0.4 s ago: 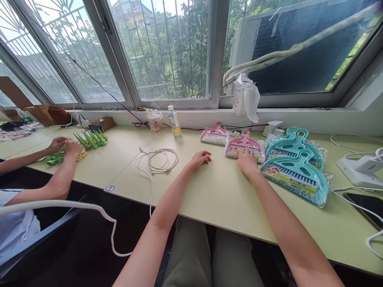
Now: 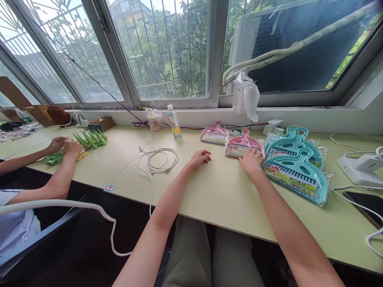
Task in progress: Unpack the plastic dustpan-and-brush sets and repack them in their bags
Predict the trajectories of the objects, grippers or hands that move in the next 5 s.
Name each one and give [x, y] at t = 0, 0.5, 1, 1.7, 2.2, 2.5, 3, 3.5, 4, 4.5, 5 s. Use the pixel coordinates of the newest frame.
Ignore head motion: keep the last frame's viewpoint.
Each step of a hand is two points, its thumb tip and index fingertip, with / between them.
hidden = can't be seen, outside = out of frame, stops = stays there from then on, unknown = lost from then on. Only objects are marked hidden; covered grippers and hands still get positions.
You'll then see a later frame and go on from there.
small pink dustpan: [215, 133] [215, 133] [215, 133] [215, 133] [215, 133] [215, 133] [215, 133] [215, 133] [215, 133] [205, 150] [198, 153]
pink hand brush with white bristles: [215, 135] [215, 135] [215, 135] [215, 135] [215, 135] [215, 135] [215, 135] [215, 135] [215, 135] [208, 151] [200, 155]
colourful paper label card: [214, 140] [214, 140] [214, 140] [214, 140] [214, 140] [214, 140] [214, 140] [214, 140] [214, 140] [211, 155] [202, 159]
clear plastic bag: [215, 136] [215, 136] [215, 136] [215, 136] [215, 136] [215, 136] [215, 136] [215, 136] [215, 136] [208, 152] [200, 155]
left hand: [209, 155]/[211, 156] [209, 155]/[211, 155] [209, 155]/[211, 156] [209, 155]/[211, 156] [209, 155]/[211, 156] [208, 155]/[211, 155] [211, 149]/[211, 141] [208, 145]/[209, 139] [206, 149]/[207, 145] [203, 152]/[203, 154] [191, 152]/[186, 151]
right hand: [240, 156]/[250, 148] [240, 155]/[251, 147] [241, 156]/[244, 153] [237, 158]/[230, 152] [236, 156]/[228, 150] [228, 161]/[220, 159] [227, 161]/[220, 159] [227, 161]/[219, 159] [227, 162]/[219, 159] [226, 160]/[218, 156] [219, 162]/[208, 153]

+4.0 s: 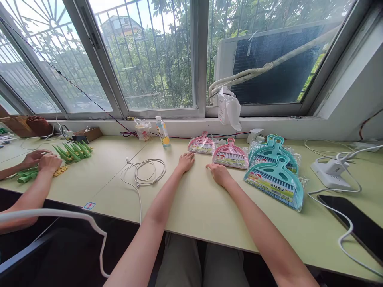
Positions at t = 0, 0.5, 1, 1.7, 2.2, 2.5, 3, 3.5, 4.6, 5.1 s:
small pink dustpan: [202, 144] [193, 160] [187, 164] [191, 166] [193, 163] [193, 164] [191, 155] [189, 153] [192, 164] [189, 170]
pink hand brush with white bristles: [202, 146] [195, 161] [187, 165] [190, 168] [193, 164] [192, 165] [191, 157] [189, 155] [192, 165] [190, 170]
colourful paper label card: [200, 150] [198, 165] [189, 169] [193, 173] [196, 167] [195, 168] [194, 160] [192, 159] [198, 170] [198, 174]
clear plastic bag: [201, 146] [195, 162] [187, 165] [190, 168] [193, 165] [192, 166] [190, 157] [188, 155] [186, 161] [175, 168]
left hand: [194, 158]/[195, 155] [191, 163]/[191, 164] [180, 162]/[175, 162] [183, 163]/[179, 164] [182, 160]/[181, 159] [182, 162]/[182, 161] [179, 155]/[178, 153] [177, 155]/[178, 152] [171, 149]/[172, 147] [174, 155]/[171, 156]
right hand: [215, 171]/[207, 169] [213, 170]/[205, 166] [206, 172]/[196, 163] [201, 173]/[199, 174] [199, 176]/[196, 179] [194, 181]/[189, 183] [196, 181]/[184, 181] [201, 165]/[198, 167] [200, 163]/[203, 162] [198, 167]/[200, 164]

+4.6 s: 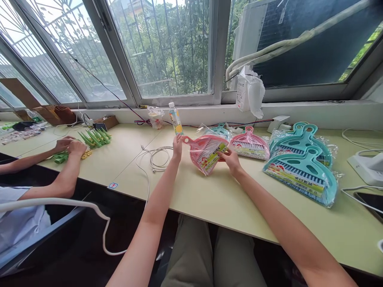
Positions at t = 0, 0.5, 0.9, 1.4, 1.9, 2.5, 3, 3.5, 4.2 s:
small pink dustpan: [206, 152] [203, 157] [209, 152] [222, 144] [217, 145] [205, 147] [194, 144] [215, 146] [217, 146]
pink hand brush with white bristles: [207, 152] [205, 157] [212, 152] [224, 143] [219, 144] [207, 147] [196, 146] [219, 144] [221, 143]
colourful paper label card: [213, 158] [212, 162] [217, 155] [228, 148] [225, 149] [218, 151] [214, 166] [212, 168] [212, 168]
clear plastic bag: [202, 147] [190, 155] [188, 145] [186, 133] [161, 134] [170, 145] stops
left hand: [185, 136]/[185, 135] [187, 142]/[185, 144] [192, 147]/[194, 150] [185, 147]/[185, 146] [163, 148]/[158, 142] [193, 139]/[197, 141] [183, 137]/[184, 138] [216, 151]/[215, 143] [215, 152]/[216, 145]
right hand: [215, 151]/[217, 150] [213, 155]/[214, 152] [220, 149]/[222, 148] [231, 144]/[234, 145] [228, 145]/[232, 146] [221, 149]/[223, 150] [223, 156]/[218, 153] [218, 145]/[220, 146] [218, 150]/[221, 149]

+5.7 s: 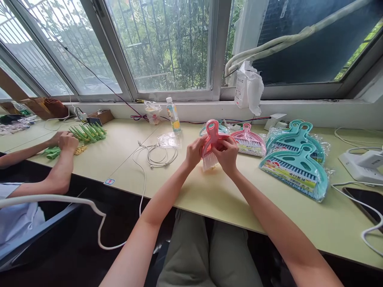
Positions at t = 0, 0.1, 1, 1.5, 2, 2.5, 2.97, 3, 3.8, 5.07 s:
small pink dustpan: [208, 143] [203, 135] [189, 163] [189, 160] [191, 162] stops
pink hand brush with white bristles: [211, 150] [210, 153] [227, 172] [234, 180] [234, 180] [237, 180] [235, 179] [234, 178] [231, 171] [225, 171]
left hand: [200, 140]/[205, 134] [184, 132]/[189, 128] [188, 149]/[187, 153] [186, 147]/[187, 149] [190, 148]/[189, 150] [191, 148]/[190, 150] [190, 149]/[190, 151] [190, 149]/[190, 151] [175, 136]/[177, 143] [192, 147]/[187, 149]

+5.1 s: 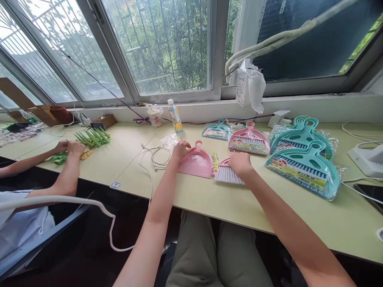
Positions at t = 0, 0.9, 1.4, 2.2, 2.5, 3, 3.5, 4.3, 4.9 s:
small pink dustpan: [196, 163] [203, 145] [215, 160] [220, 166] [217, 166] [218, 165] [209, 141] [200, 141] [205, 143]
pink hand brush with white bristles: [230, 171] [219, 159] [216, 163] [220, 168] [218, 169] [218, 167] [211, 142] [202, 142] [207, 144]
colourful paper label card: [214, 163] [214, 163] [214, 163] [214, 163] [214, 163] [214, 163] [214, 163] [210, 174] [212, 171]
left hand: [195, 148]/[191, 150] [190, 138]/[192, 138] [217, 147]/[216, 148] [220, 152]/[217, 155] [218, 153]/[213, 157] [218, 153]/[214, 156] [203, 141]/[202, 139] [199, 146]/[194, 139] [202, 149]/[199, 142]
right hand: [225, 161]/[228, 162] [220, 148]/[222, 147] [218, 147]/[218, 148] [216, 150]/[217, 150] [215, 150]/[216, 150] [216, 148]/[217, 147] [223, 147]/[218, 149] [218, 166]/[213, 160] [221, 164]/[222, 159]

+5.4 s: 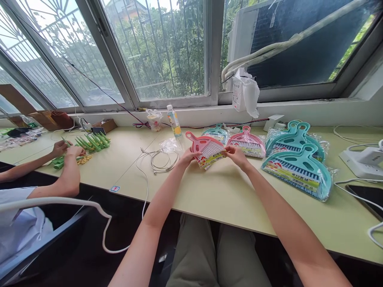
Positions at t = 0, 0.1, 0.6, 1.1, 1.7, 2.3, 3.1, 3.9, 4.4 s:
colourful paper label card: [212, 159] [214, 159] [216, 159] [218, 157] [214, 149] [214, 150] [213, 153] [216, 154] [219, 154]
clear plastic bag: [170, 146] [170, 146] [170, 146] [170, 146] [170, 146] [170, 146] [176, 146] [182, 149] [184, 148]
left hand: [204, 154]/[201, 148] [206, 155]/[203, 149] [212, 159]/[211, 145] [214, 161]/[214, 143] [209, 155]/[206, 141] [210, 154]/[206, 140] [191, 149]/[191, 152] [194, 155]/[189, 157] [192, 156]/[188, 157]
right hand: [219, 152]/[222, 152] [220, 151]/[223, 152] [224, 146]/[225, 149] [228, 145]/[229, 142] [216, 150]/[216, 148] [216, 149]/[215, 149] [215, 153]/[215, 153] [220, 154]/[220, 154] [222, 155]/[221, 153]

